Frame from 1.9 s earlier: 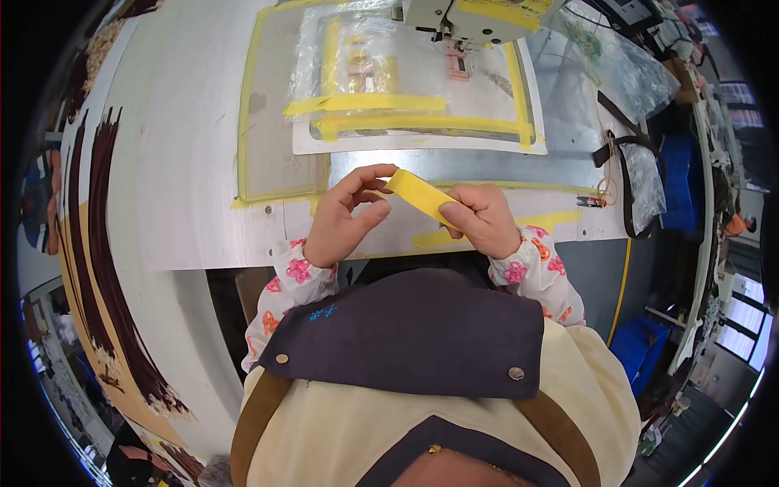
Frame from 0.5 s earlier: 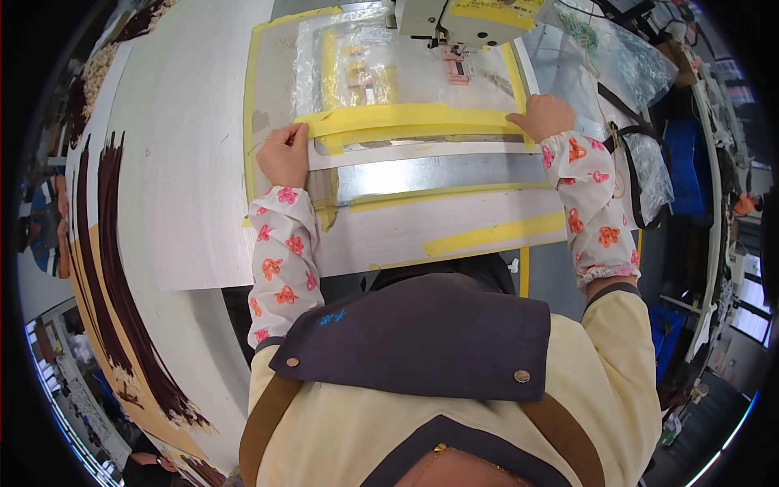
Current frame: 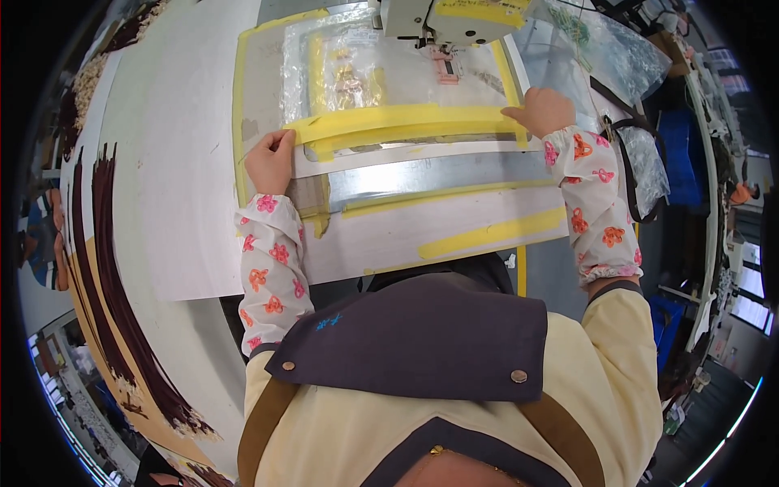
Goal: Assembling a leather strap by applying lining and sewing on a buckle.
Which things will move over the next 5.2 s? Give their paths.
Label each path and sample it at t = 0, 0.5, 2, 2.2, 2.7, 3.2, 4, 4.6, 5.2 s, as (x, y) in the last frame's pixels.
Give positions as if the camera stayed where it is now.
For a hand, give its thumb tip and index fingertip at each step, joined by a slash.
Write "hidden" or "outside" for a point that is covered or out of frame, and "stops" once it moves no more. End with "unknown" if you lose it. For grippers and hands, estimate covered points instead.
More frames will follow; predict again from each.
yellow tape roll: (528, 117) (547, 128) hidden hidden (551, 117) (536, 115) (480, 117) (501, 125) (488, 102)
red-handled thread snips: (591, 191) (591, 191) (591, 191) (591, 191) (591, 191) (591, 191) (591, 191) (579, 197) (486, 155)
strip of yellow tape: (397, 118) (411, 126) (405, 123) (396, 123) (403, 122) (399, 121) (376, 127) stops
left hand: (289, 131)/(285, 133) (290, 134)/(289, 142) (415, 148)/(399, 106) (449, 161)/(442, 116) (320, 160)/(294, 131) (441, 156)/(432, 115) (467, 142)/(452, 104) (491, 129)/(489, 106) (473, 102)/(469, 92)
right hand: (506, 111)/(534, 107) (524, 124)/(556, 131) (496, 120)/(512, 108) (497, 122)/(513, 111) (495, 118)/(512, 109) (480, 107)/(488, 99) (586, 157)/(591, 151) (584, 209)/(586, 201) (495, 162)/(494, 161)

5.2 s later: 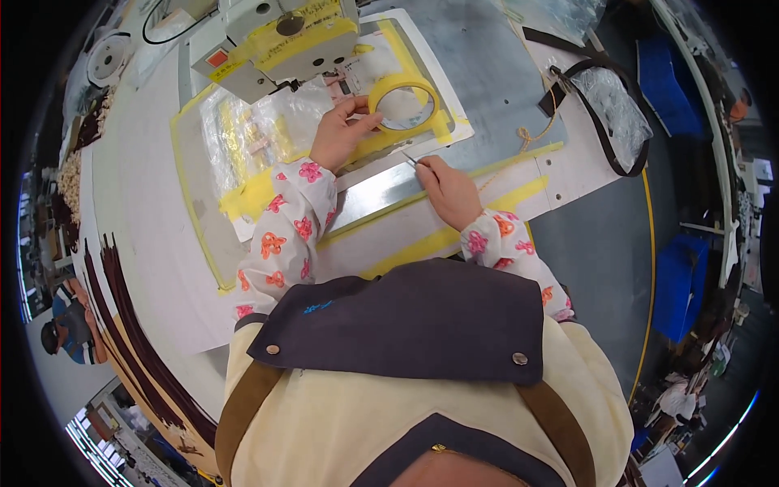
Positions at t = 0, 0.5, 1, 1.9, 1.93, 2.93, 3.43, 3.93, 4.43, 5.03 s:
yellow tape roll: (403, 103) (404, 106) (401, 107) (496, 146) (500, 144) (467, 156) (405, 230) (297, 328) (368, 280) (570, 126)
red-handled thread snips: (413, 162) (396, 146) (401, 147) (509, 127) stops
left hand: (378, 115)/(377, 103) (379, 122)/(376, 106) (376, 121)/(373, 106) (414, 176)/(387, 134) (423, 174)/(396, 132) (459, 179)/(457, 165) (396, 237)/(413, 233) (304, 315)/(302, 298) (358, 283)/(366, 270) (504, 239)/(502, 225)
right hand: (419, 170)/(422, 166) (395, 160)/(407, 149) (398, 153)/(410, 144) (515, 134)/(512, 140) (518, 132)/(515, 139) (488, 164)/(487, 159) (421, 260)/(413, 229) (317, 361)/(302, 331) (388, 309)/(387, 288) (563, 150)/(569, 141)

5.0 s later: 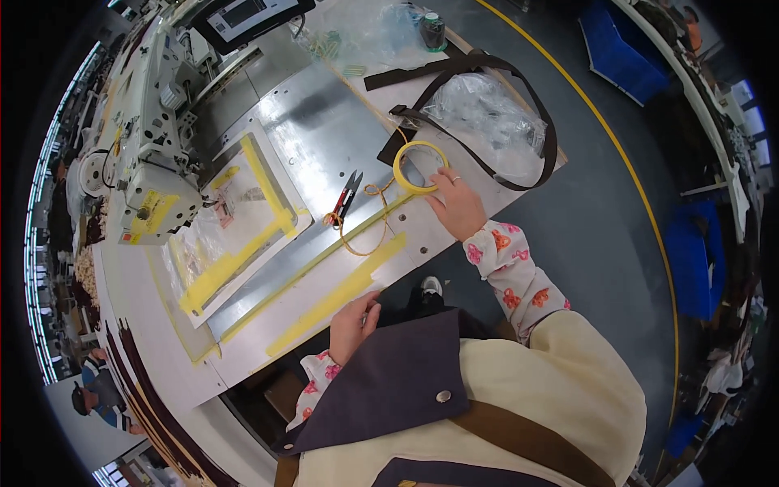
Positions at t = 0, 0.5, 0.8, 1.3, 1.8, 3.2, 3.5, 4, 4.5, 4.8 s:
dark brown strap with gold buckle: (511, 183) (551, 151) (520, 99) (472, 202) (432, 217) (156, 248) (139, 329) (175, 274) stops
left hand: (377, 307)/(374, 293) (365, 293)/(363, 283) (346, 282)/(348, 270) (332, 249)/(327, 230) (316, 258)/(327, 243) unknown
right hand: (429, 194)/(434, 182) (423, 112)/(424, 107) (410, 119)/(400, 108) (380, 207)/(359, 203) (382, 265)/(384, 256) (442, 282)/(443, 280) (340, 258)/(344, 252) (247, 219)/(242, 213) (248, 200)/(240, 200) (256, 194)/(242, 199)

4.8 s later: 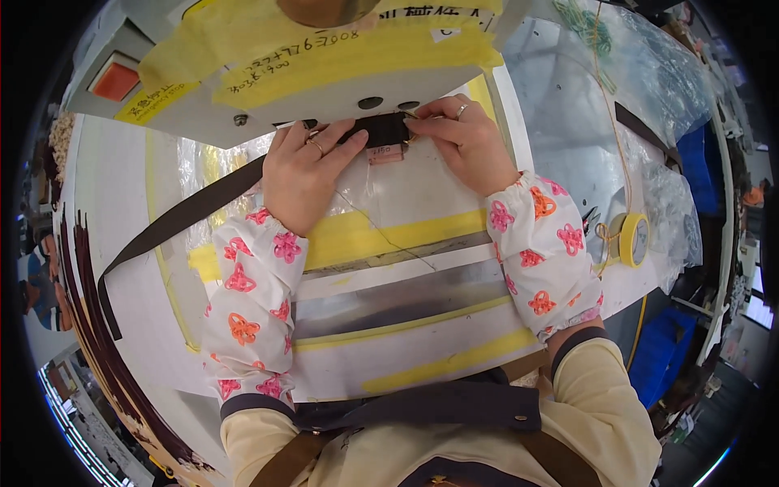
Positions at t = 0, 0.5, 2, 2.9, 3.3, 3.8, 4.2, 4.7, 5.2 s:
left hand: (329, 153)/(357, 132) (337, 161)/(360, 137) (349, 131)/(358, 119) (350, 162)/(367, 137) (345, 159)/(366, 136) stops
right hand: (438, 131)/(414, 125) (433, 133)/(407, 127) (435, 129)/(408, 123) (434, 138)/(405, 121) (431, 138)/(408, 123) (429, 140)/(409, 123) (419, 134)/(409, 122) (398, 123)/(402, 123) (425, 148)/(418, 129)

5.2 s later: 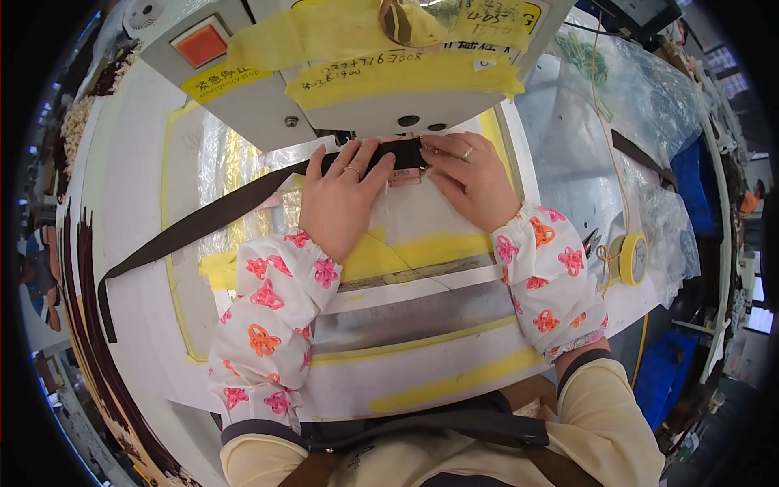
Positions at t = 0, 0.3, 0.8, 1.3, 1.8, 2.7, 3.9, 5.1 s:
dark brown strap with gold buckle: (217, 214) (211, 217) (249, 196) (250, 207) (252, 218) (199, 223) (197, 221) (216, 284)
left hand: (371, 179)/(383, 158) (354, 174)/(365, 134) (323, 155)/(341, 128) (309, 119)/(320, 86) (348, 157)/(361, 134) (355, 173)/(371, 143) (357, 158)/(367, 133) (400, 250)/(402, 242)
right hand: (437, 172)/(431, 154) (423, 171)/(414, 154) (397, 164)/(394, 167) (448, 124)/(443, 122) (412, 150)/(407, 151) (434, 172)/(416, 152) (438, 158)/(412, 136) (448, 236)/(441, 232)

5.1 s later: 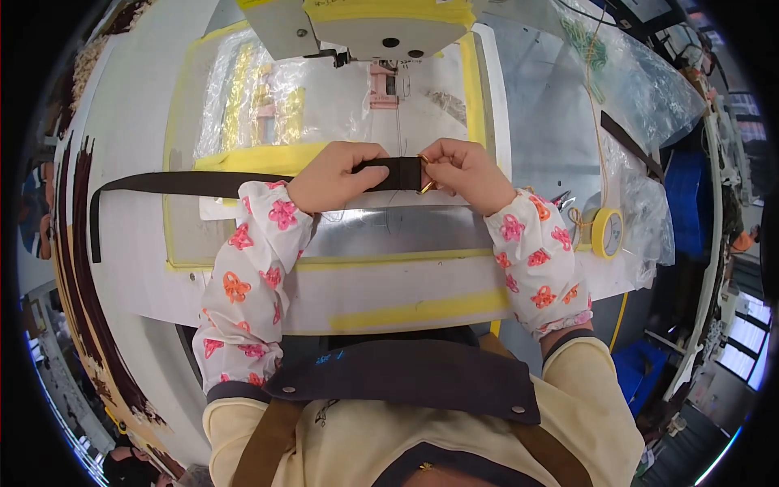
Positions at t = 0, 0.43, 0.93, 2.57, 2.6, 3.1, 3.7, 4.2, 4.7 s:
red-handled thread snips: (561, 201) (561, 201) (561, 201) (475, 165) (456, 167) (380, 139) (491, 217) (515, 237) (511, 256)
dark brown strap with gold buckle: (213, 184) (226, 191) (233, 190) (197, 210) (196, 210) (201, 211) (207, 235) (229, 195) (243, 188)
left hand: (381, 174)/(385, 170) (384, 177)/(393, 176) (402, 188)/(395, 178) (364, 180)/(369, 191) (363, 180)/(369, 191) (369, 187)/(373, 200) (410, 238)/(423, 234) (410, 231)/(414, 216) (411, 244)/(418, 254)
right hand: (426, 169)/(420, 166) (425, 175)/(416, 172) (420, 175)/(415, 171) (475, 177)/(477, 155) (460, 175)/(464, 153) (386, 153)/(396, 140) (450, 237)/(444, 235) (467, 252)/(468, 219) (454, 278)/(445, 230)

